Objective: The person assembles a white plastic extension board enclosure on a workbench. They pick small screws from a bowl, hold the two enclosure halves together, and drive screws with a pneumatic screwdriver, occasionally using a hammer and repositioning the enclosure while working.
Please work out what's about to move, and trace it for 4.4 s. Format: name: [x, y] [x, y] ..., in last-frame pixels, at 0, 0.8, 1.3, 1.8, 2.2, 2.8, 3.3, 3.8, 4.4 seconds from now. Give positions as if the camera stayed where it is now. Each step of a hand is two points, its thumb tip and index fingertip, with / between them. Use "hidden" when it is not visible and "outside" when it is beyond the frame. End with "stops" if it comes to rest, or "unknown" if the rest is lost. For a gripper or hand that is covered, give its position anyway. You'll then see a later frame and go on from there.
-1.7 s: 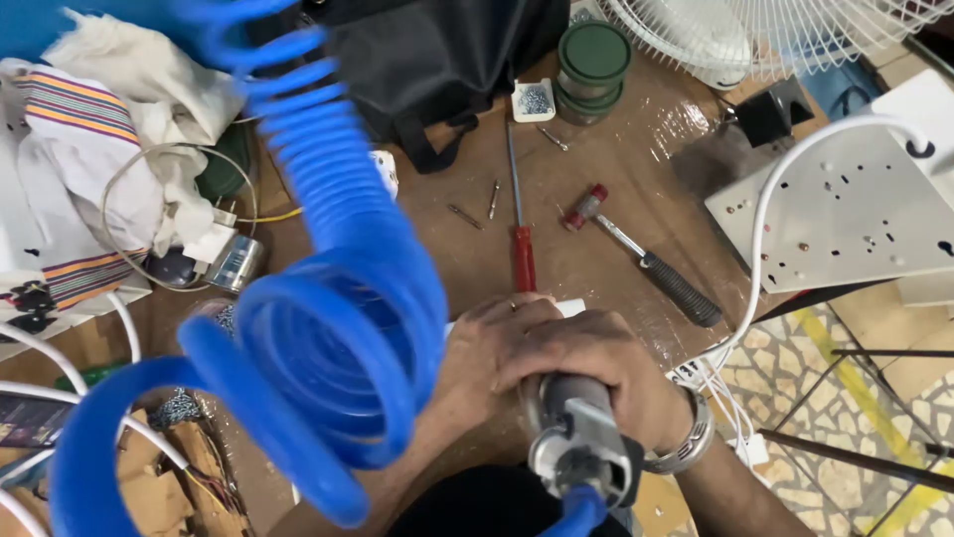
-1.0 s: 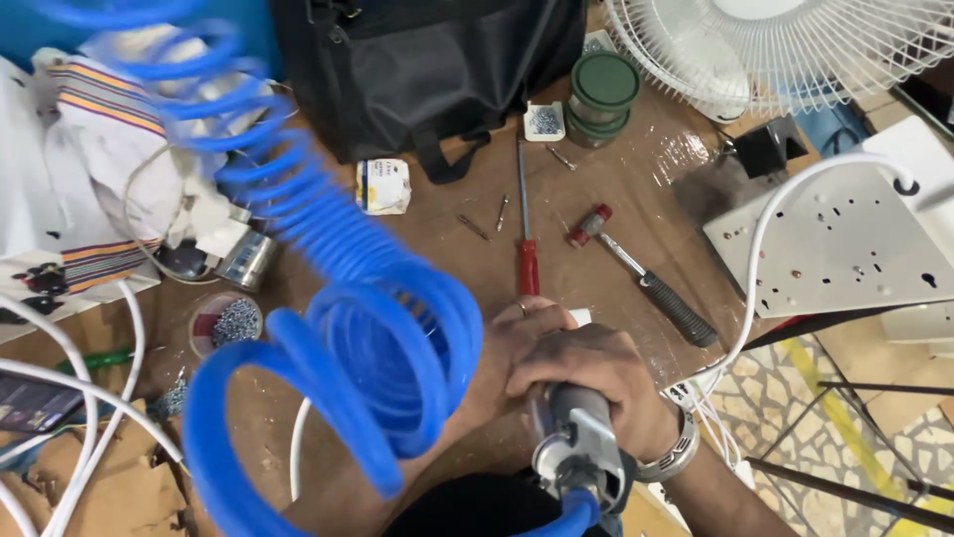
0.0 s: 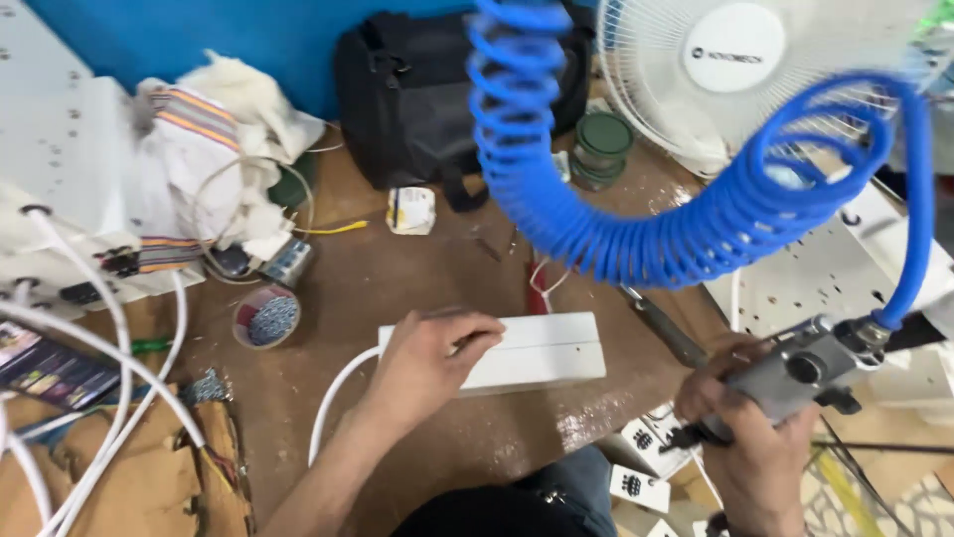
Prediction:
silver pneumatic screwdriver with blue coiled hose: [778, 385] [765, 293] [753, 247] [710, 201] [695, 219] [565, 324] [530, 339] [509, 347] [623, 280]
left hand: [496, 339]/[496, 329] [511, 234]/[520, 228] [561, 234]/[555, 222] [607, 385]/[608, 365] [591, 382]/[597, 372] [562, 330]/[519, 241] [542, 327]/[523, 299] [526, 344]/[486, 293] [278, 312]/[279, 312]
right hand: [717, 392]/[723, 353] [739, 306]/[706, 285] [732, 261]/[697, 243] [680, 219]/[653, 208] [667, 222]/[638, 203] [544, 359]/[539, 324] [516, 400]/[537, 333] [514, 400]/[525, 357] [564, 304]/[559, 271]

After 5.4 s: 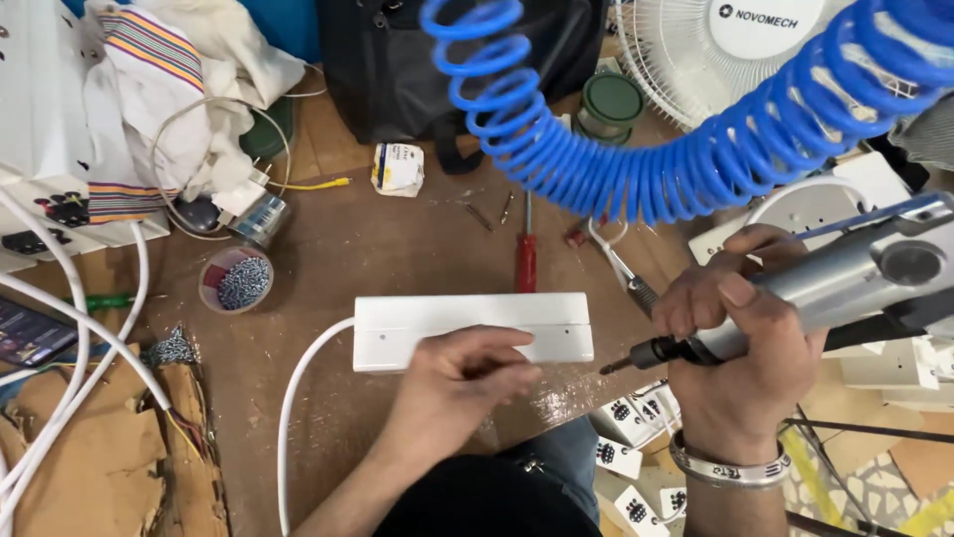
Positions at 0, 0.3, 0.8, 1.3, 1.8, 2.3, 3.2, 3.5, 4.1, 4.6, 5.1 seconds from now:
silver pneumatic screwdriver with blue coiled hose: [812, 291] [823, 305] [784, 331] [710, 369] [696, 356] [692, 350] [674, 338] [667, 335] [678, 308] [664, 320] [662, 322]
white extension board enclosure: [473, 322] [473, 322] [473, 322] [462, 349] [468, 348] [467, 343] [468, 343] stops
left hand: [525, 372]/[529, 351] [572, 379]/[568, 309] [570, 372]/[569, 297] [568, 352]/[571, 281] [571, 351]/[566, 277] [570, 352]/[558, 273] [568, 352]/[552, 274] [565, 350]/[551, 273] [561, 355]/[555, 278] [561, 354]/[554, 277] [573, 373]/[559, 277]
right hand: [737, 288]/[730, 257] [737, 297]/[738, 274] [692, 320]/[709, 288] [616, 341]/[634, 324] [602, 333]/[628, 306] [595, 327]/[617, 301] [580, 323]/[600, 301] [582, 322]/[598, 301] [587, 315]/[596, 316] [575, 321]/[598, 301] [571, 326]/[596, 293]

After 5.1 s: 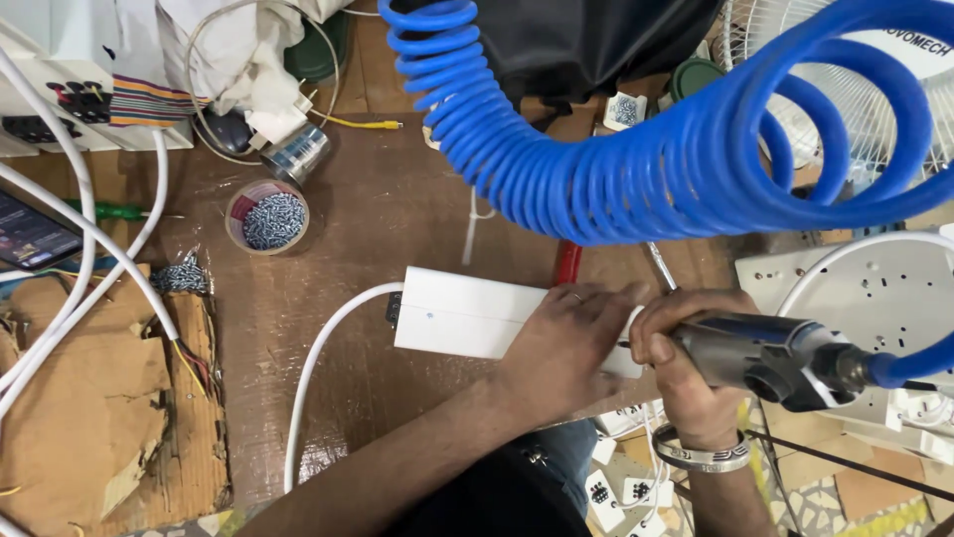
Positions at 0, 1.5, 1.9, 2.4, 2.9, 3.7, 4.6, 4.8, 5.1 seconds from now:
silver pneumatic screwdriver with blue coiled hose: [753, 355] [764, 351] [770, 347] [746, 335] [806, 191] [613, 257] stops
white extension board enclosure: [507, 319] [508, 318] [510, 318] [503, 311] [548, 320] [511, 399] [504, 319] [493, 314] [510, 311]
left hand: [621, 380]/[637, 279] [617, 376]/[625, 340] [618, 378]/[626, 340] [618, 373]/[622, 340] [462, 353]/[480, 263] [443, 456]/[410, 352] [434, 363]/[373, 259] [386, 294]/[389, 269] [369, 264]/[407, 259]
right hand: [651, 339]/[684, 309] [661, 336]/[688, 308] [660, 337]/[669, 311] [655, 323]/[675, 292] [755, 189]/[756, 197] [613, 332]/[626, 320] [655, 303]/[607, 275] [652, 283]/[586, 270] [675, 304]/[602, 288]

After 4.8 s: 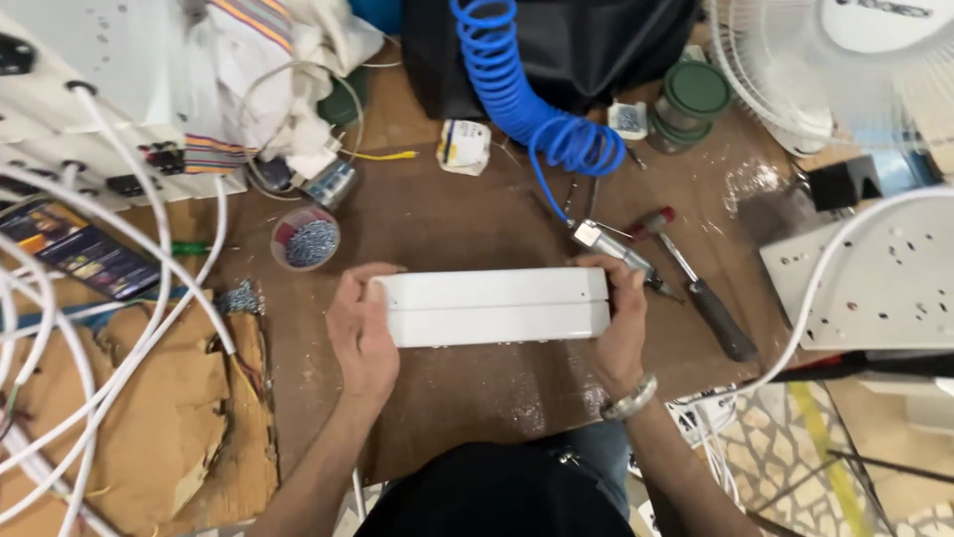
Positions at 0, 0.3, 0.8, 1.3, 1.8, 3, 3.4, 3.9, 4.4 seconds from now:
white extension board enclosure: [492, 307] [507, 304] [534, 318] [531, 316] [526, 315] [534, 312] [541, 309] [545, 310] [532, 311]
red-headed hammer with black grip: [693, 282] [693, 282] [693, 282] [723, 266] [704, 306] [525, 213] [458, 174] [434, 196] [543, 141]
left hand: [392, 290]/[397, 271] [375, 263]/[414, 263] [470, 276]/[451, 257] [595, 371]/[580, 285] [584, 362]/[576, 283] [558, 363]/[531, 272] [569, 363]/[533, 274] [569, 366]/[535, 268] [558, 362]/[527, 265]
right hand: [644, 271]/[584, 266] [669, 289]/[602, 283] [688, 306]/[628, 309] [709, 282]/[723, 262] [704, 305]/[705, 300] [510, 214]/[513, 207] [471, 188]/[485, 164] [465, 199]/[478, 177] [544, 177]/[561, 155]

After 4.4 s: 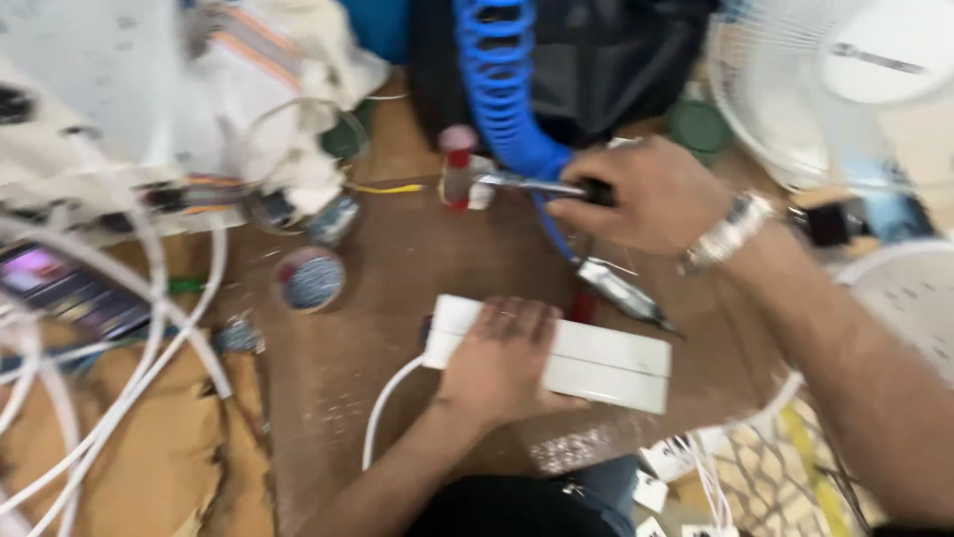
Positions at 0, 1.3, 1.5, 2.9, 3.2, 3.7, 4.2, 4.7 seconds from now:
silver pneumatic screwdriver with blue coiled hose: [623, 294] [828, 353] [835, 359] [682, 386] [696, 359] [665, 348] [634, 267] [625, 252]
red-headed hammer with black grip: [566, 188] [678, 346] stops
small metal screw: hidden hidden hidden [515, 443] [522, 404] [502, 398] [480, 363] [480, 338]
left hand: [579, 408]/[545, 307] [319, 276]/[322, 265] [331, 269]/[311, 263] [495, 432]/[507, 437] [504, 418]/[519, 401] [493, 417]/[496, 400] [475, 383]/[452, 328] [509, 367]/[472, 312]
right hand: [567, 222]/[582, 199] [798, 349]/[762, 338] [813, 367]/[760, 336] [703, 375]/[674, 341] [716, 331]/[679, 314] [680, 314]/[671, 295] [630, 240]/[620, 243] [588, 235]/[605, 195]

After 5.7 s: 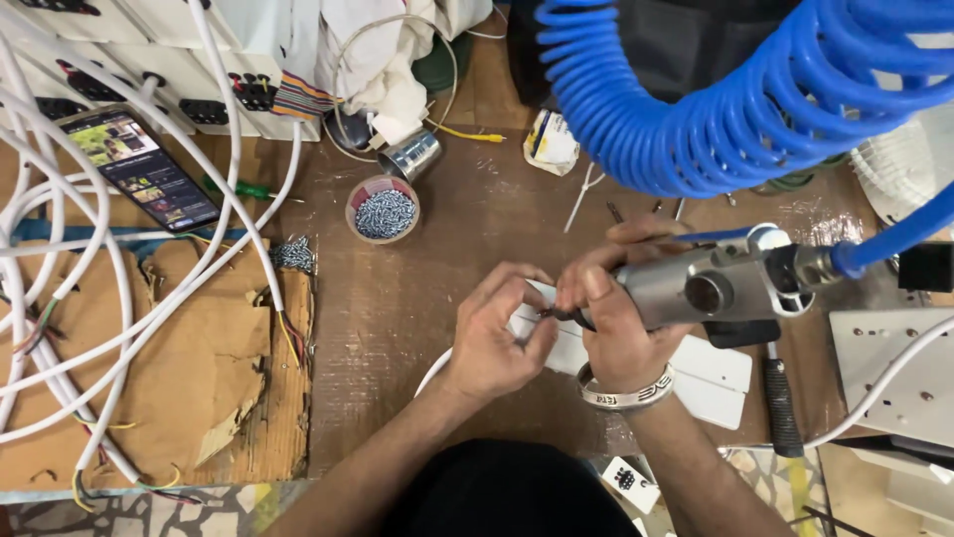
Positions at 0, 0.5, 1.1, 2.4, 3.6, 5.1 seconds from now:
silver pneumatic screwdriver with blue coiled hose: [689, 289] [686, 296] [667, 295] [668, 305] [660, 294] [629, 239]
left hand: [551, 323]/[541, 307] [551, 321]/[538, 306] [552, 318]/[539, 303] [555, 316]/[540, 294] [555, 314]/[544, 283] [562, 308]/[542, 297]
right hand: [590, 273]/[631, 232] [584, 280]/[619, 238] [570, 284]/[586, 263] [568, 289]/[597, 263] [565, 285]/[583, 256] [555, 254]/[569, 227]

